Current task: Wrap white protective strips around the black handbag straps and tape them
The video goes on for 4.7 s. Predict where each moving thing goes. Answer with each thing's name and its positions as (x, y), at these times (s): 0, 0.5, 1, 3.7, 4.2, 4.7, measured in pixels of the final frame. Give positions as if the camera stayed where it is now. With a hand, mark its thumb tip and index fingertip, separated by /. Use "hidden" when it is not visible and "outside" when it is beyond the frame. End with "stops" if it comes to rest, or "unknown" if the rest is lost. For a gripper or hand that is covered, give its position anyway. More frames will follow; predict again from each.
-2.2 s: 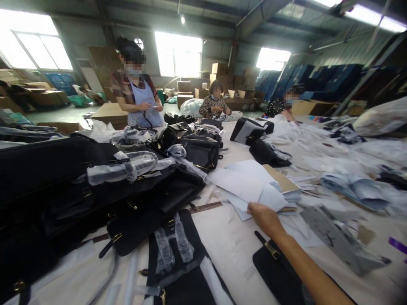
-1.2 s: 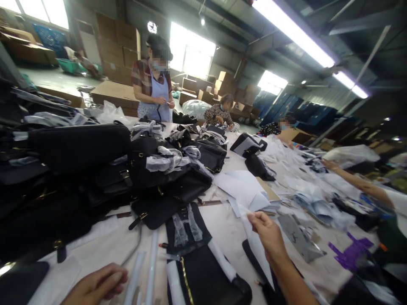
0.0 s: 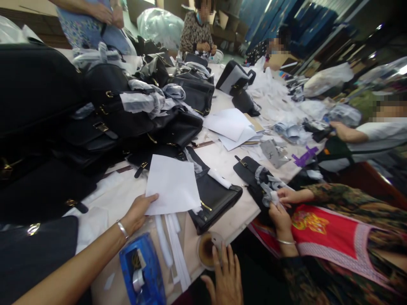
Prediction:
translucent white paper sheet: (172, 186) (180, 187) (199, 172) outside outside outside
left hand: (162, 197)/(162, 195) (168, 196)/(168, 194) (193, 179)/(192, 178) outside unknown
right hand: (206, 271)/(213, 250) (226, 241)/(233, 250) (216, 194)/(211, 190) (74, 284)/(100, 242) outside/(35, 292) outside

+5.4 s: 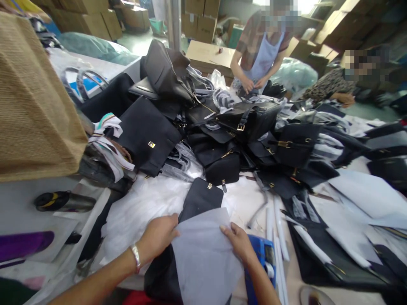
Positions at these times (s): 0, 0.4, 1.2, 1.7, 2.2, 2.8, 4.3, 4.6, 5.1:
translucent white paper sheet: (205, 257) (197, 253) (206, 245) (198, 250) (202, 245) (204, 248) (208, 242) (204, 246) (202, 241)
white foam strip: (270, 219) (270, 219) (270, 219) (270, 219) (270, 219) (270, 219) (197, 233) (205, 209) (199, 207)
left hand: (177, 232)/(178, 228) (193, 212)/(196, 207) (191, 242)/(206, 224) (169, 231)/(174, 226) (174, 235)/(174, 238) (195, 242)/(205, 233) (195, 236)/(206, 224) (201, 236)/(206, 220) (194, 231)/(200, 216)
right hand: (223, 226)/(222, 232) (225, 242)/(225, 251) (227, 240)/(225, 247) (220, 238)/(227, 239) (219, 238)/(227, 237) (225, 239)/(229, 235) (220, 253)/(211, 244) (220, 216)/(212, 213) (212, 209)/(206, 208)

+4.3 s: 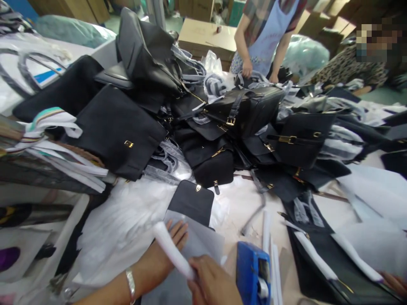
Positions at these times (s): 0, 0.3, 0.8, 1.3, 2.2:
translucent white paper sheet: (191, 258) (185, 265) (183, 258) (173, 256) (190, 245)
white foam strip: (175, 252) (190, 217) (185, 214) (170, 226) hidden
left hand: (176, 251)/(190, 237) (183, 252)/(190, 232) (175, 245)/(184, 227) (177, 239)/(186, 225) (179, 252)/(192, 231)
right hand: (198, 282)/(188, 270) (206, 227)/(197, 223) (198, 217)/(192, 215) (188, 228)/(181, 219) unknown

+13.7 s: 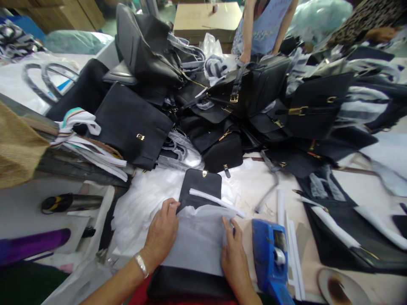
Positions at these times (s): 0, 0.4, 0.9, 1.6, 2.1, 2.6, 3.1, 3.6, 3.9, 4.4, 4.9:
translucent white paper sheet: (198, 240) (197, 241) (202, 238) (198, 241) (203, 240) (201, 233) (200, 230) (195, 226) (197, 228) (197, 228) (195, 225)
white foam strip: (218, 202) (218, 202) (218, 202) (218, 202) (218, 200) (227, 191) (199, 204) stops
left hand: (177, 217)/(181, 207) (192, 217)/(196, 214) (188, 206)/(191, 200) (198, 236)/(205, 217) (193, 243)/(205, 219) (202, 247)/(206, 214) (202, 240)/(204, 208) (197, 227)/(197, 206) (197, 225)/(196, 206) (194, 220)/(194, 203) (194, 219)/(195, 202)
right hand: (231, 248)/(225, 219) (230, 247)/(224, 221) (229, 249)/(222, 222) (230, 249)/(221, 224) (234, 208)/(225, 202) (242, 199)/(238, 197) (215, 207)/(209, 206) (216, 204)/(212, 201) stops

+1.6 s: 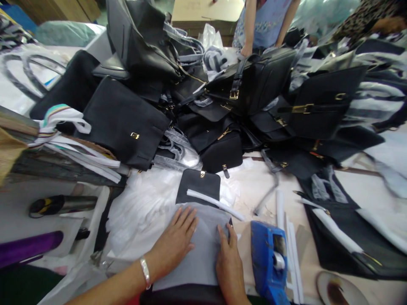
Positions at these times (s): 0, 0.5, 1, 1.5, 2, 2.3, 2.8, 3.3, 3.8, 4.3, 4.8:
translucent white paper sheet: (194, 246) (199, 246) (198, 238) (196, 234) (191, 230) (193, 233) (193, 233) (191, 230) (193, 229) (193, 230) (196, 226)
white foam strip: (215, 203) (216, 202) (225, 192) (197, 206) (201, 202) stops
left hand: (194, 241)/(202, 221) (189, 248)/(202, 223) (198, 252)/(202, 218) (199, 245)/(201, 212) (193, 232)/(194, 209) (193, 230)/(193, 209) (190, 224)/(191, 206) (190, 223)/(192, 205) (194, 226)/(192, 206) (193, 224)/(194, 204) (196, 224)/(197, 204)
right hand: (228, 254)/(219, 227) (232, 211)/(223, 204) (241, 202)/(237, 199) (213, 210)/(206, 209) (214, 206)/(209, 203) (215, 209)/(210, 203) (214, 208)/(208, 205) (213, 206)/(208, 204) (218, 206)/(211, 203) (211, 205)/(207, 206) (212, 195)/(209, 195)

